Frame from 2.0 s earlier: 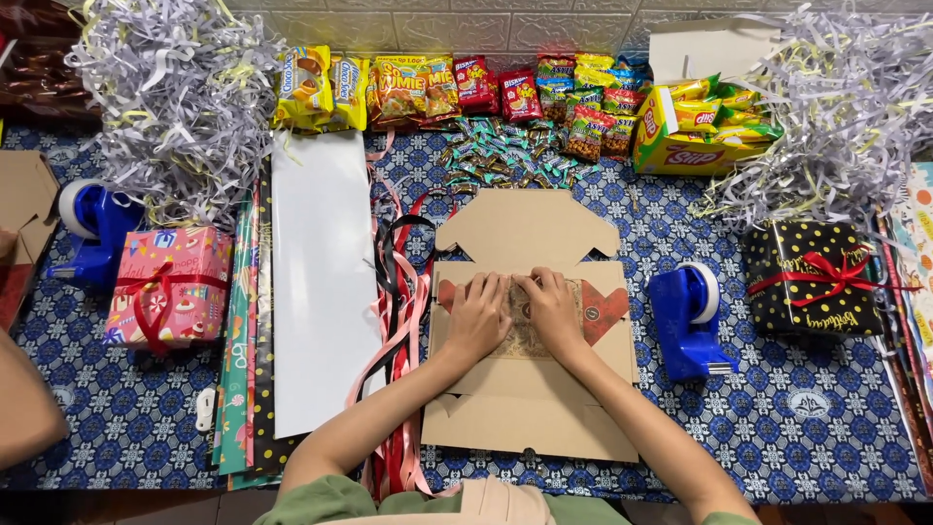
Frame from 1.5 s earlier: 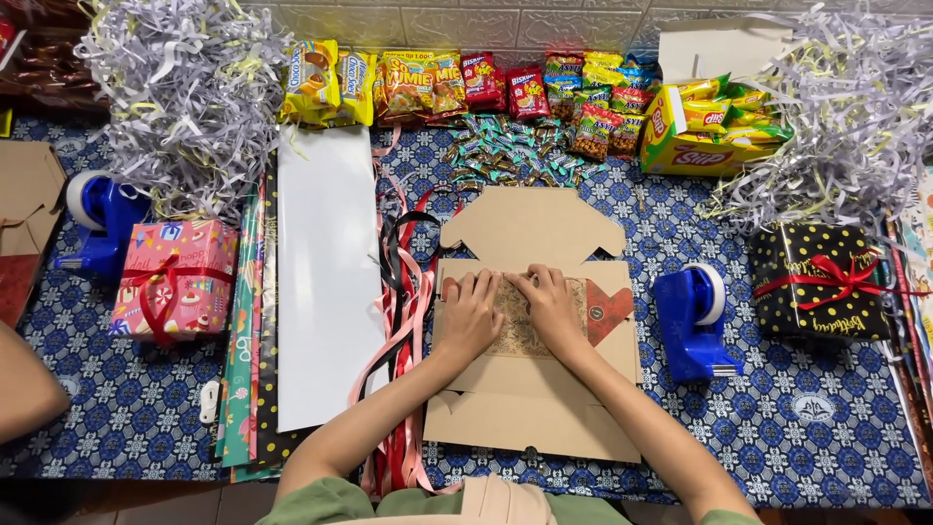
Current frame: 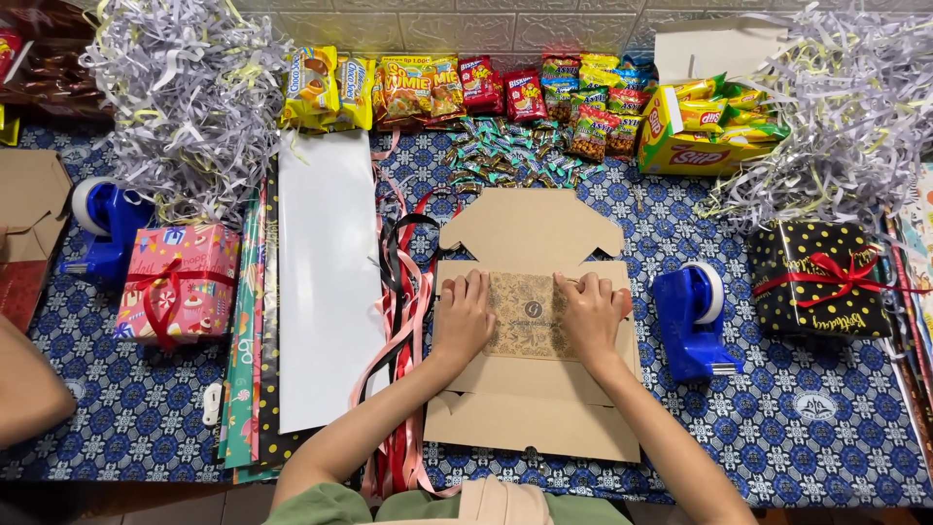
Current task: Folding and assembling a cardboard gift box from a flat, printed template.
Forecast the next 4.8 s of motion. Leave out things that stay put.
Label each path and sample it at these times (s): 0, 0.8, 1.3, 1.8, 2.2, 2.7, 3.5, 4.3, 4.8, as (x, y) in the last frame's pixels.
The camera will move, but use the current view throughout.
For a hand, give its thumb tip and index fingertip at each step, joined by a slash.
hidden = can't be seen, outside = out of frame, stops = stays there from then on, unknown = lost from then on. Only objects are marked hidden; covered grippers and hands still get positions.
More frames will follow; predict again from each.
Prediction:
brown cardboard gift box template with red printed flaps: (532, 347) (531, 347) (528, 346) (526, 342) (528, 324) (528, 332) (531, 335) (529, 330) (529, 328)
left hand: (487, 309)/(483, 276) (484, 310)/(484, 272) (468, 310)/(462, 273) (480, 328)/(476, 283) (493, 332)/(504, 298) (488, 340)/(487, 304) (523, 212)/(512, 205) (500, 215)/(507, 205) (504, 213)/(504, 206)
right hand: (577, 295)/(560, 282) (592, 300)/(584, 282) (545, 363)/(531, 324) (538, 317)/(528, 307) (534, 222)/(532, 189) (530, 207)/(526, 201) (531, 217)/(520, 207) (547, 214)/(541, 206) (547, 213)/(544, 206)

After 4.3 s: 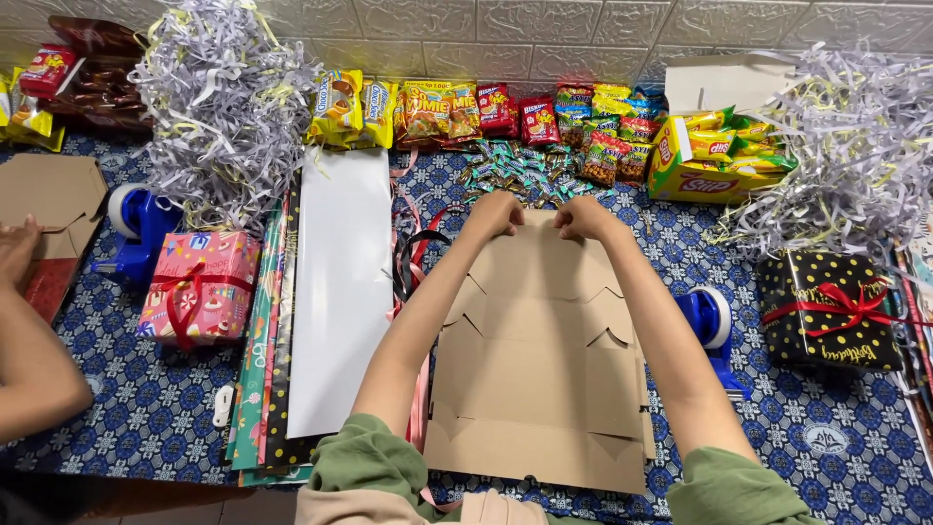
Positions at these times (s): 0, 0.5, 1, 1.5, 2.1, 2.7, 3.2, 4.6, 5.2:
left hand: (514, 236)/(521, 226) (518, 234)/(519, 226) (523, 225)/(515, 233) (518, 228)/(518, 238) (526, 255)/(520, 234) (547, 259)/(543, 232) (544, 255)/(541, 232) (509, 256)/(506, 234) (512, 257)/(496, 231)
right hand: (560, 236)/(555, 228) (560, 235)/(557, 228) (560, 230)/(568, 240) (561, 236)/(567, 246) (571, 251)/(559, 242) (570, 254)/(549, 237) (563, 254)/(548, 239) (591, 259)/(580, 243) (589, 261)/(583, 243)

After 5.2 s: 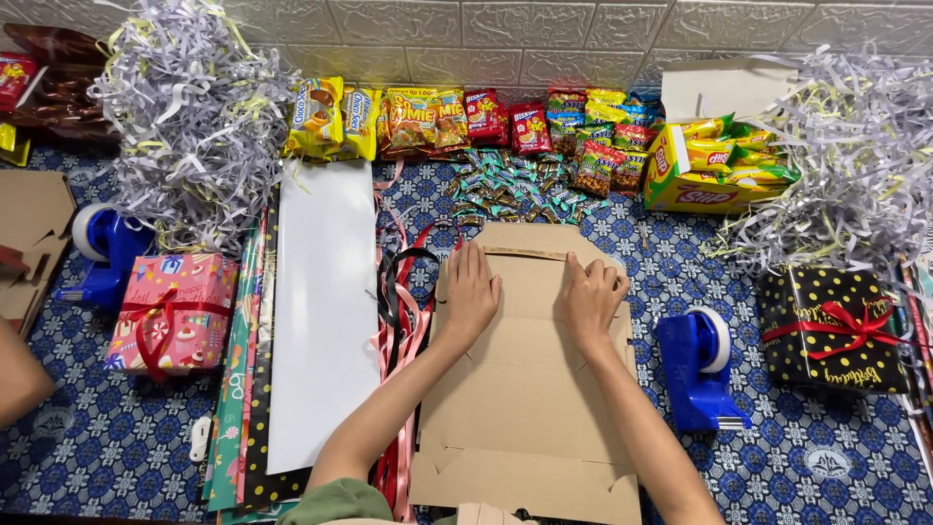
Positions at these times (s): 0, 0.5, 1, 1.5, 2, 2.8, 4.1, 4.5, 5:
left hand: (498, 278)/(480, 250) (518, 283)/(513, 254) (530, 279)/(518, 256) (558, 276)/(537, 257) (573, 279)/(562, 261) (554, 275)/(550, 257) (501, 271)/(498, 254) (492, 275)/(488, 252) (492, 272)/(490, 247)

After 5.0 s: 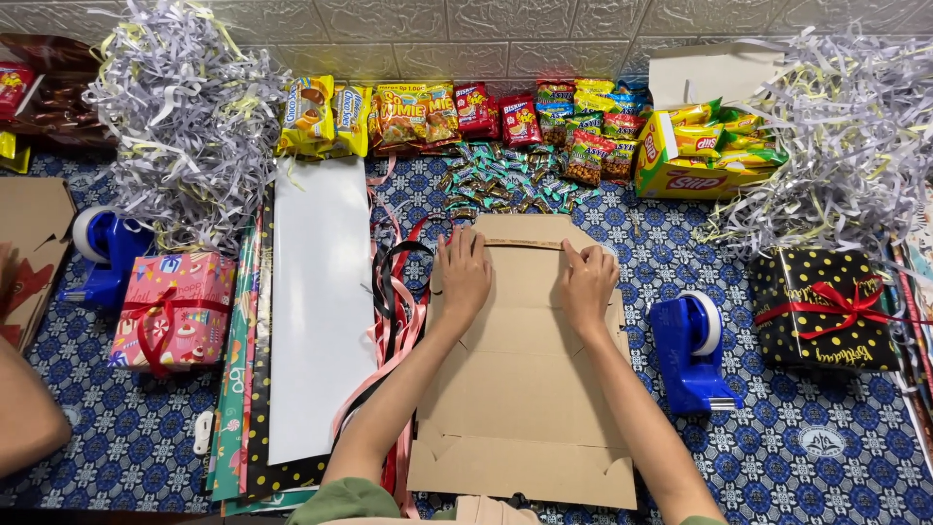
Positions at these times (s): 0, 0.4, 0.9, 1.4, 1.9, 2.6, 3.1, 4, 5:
brown cardboard gift box template with red printed flaps: (522, 365) (523, 365) (522, 361) (522, 360) (520, 359) (522, 361) (502, 307) (494, 280) (486, 293)
left hand: (484, 262)/(481, 237) (506, 261)/(519, 247) (509, 263)/(521, 247) (514, 265)/(524, 246) (517, 267)/(519, 238) (513, 241)/(502, 240) (396, 218)/(390, 220) (376, 283)/(370, 274) (363, 294)/(353, 279)
right hand: (575, 271)/(565, 247) (576, 272)/(565, 246) (576, 272)/(569, 237) (553, 276)/(532, 249) (546, 274)/(532, 242) (576, 284)/(565, 263) (604, 345)/(591, 325) (630, 351)/(629, 324) (589, 353)/(581, 354)

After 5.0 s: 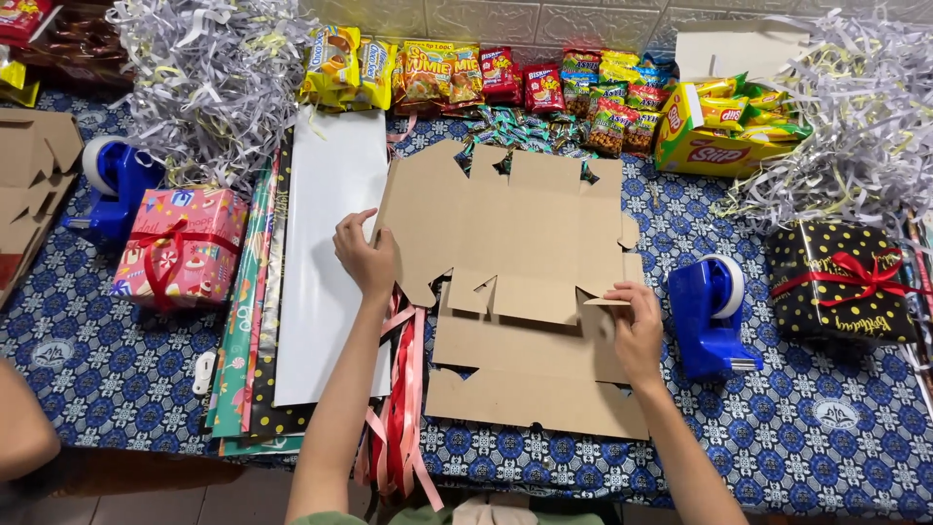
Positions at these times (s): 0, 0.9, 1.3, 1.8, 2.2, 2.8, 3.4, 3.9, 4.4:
brown cardboard gift box template with red printed flaps: (510, 236) (519, 231) (521, 229) (519, 223) (521, 226) (519, 221) stops
left hand: (383, 234)/(374, 216) (506, 293)/(524, 288) (542, 259)/(539, 262) (540, 249)/(538, 253) (546, 245)/(546, 250) (550, 252)/(546, 248) (548, 250)/(542, 245) (551, 253)/(545, 249) (550, 243)/(548, 253)
right hand: (613, 300)/(605, 300) (635, 290)/(615, 294) (619, 290)/(614, 305) (566, 261)/(572, 247) (575, 245)/(569, 249) (574, 242)/(562, 248) (644, 304)/(622, 278) (567, 271)/(571, 267) (580, 257)/(585, 259)

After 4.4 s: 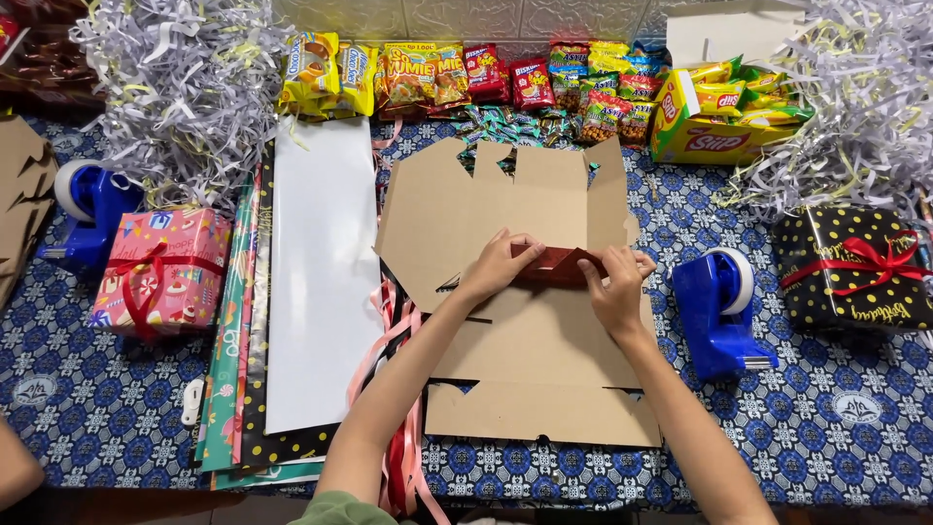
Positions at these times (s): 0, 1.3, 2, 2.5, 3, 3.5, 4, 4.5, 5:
brown cardboard gift box template with red printed flaps: (507, 219) (507, 218) (506, 218) (506, 219) (509, 219) (507, 220) (508, 218) (508, 219) (527, 219)
left hand: (546, 245)/(544, 255) (547, 247)/(542, 263) (544, 247)/(540, 261) (545, 244)/(539, 260) (551, 270)/(545, 265) (556, 279)/(552, 269) (541, 273)/(536, 267) (398, 214)/(375, 229) (459, 218)/(406, 175)
right hand: (579, 257)/(584, 258) (572, 253)/(578, 256) (564, 257)/(570, 259) (568, 252)/(571, 256) (578, 255)/(589, 234) (594, 248)/(582, 235) (565, 259)/(568, 261) stops

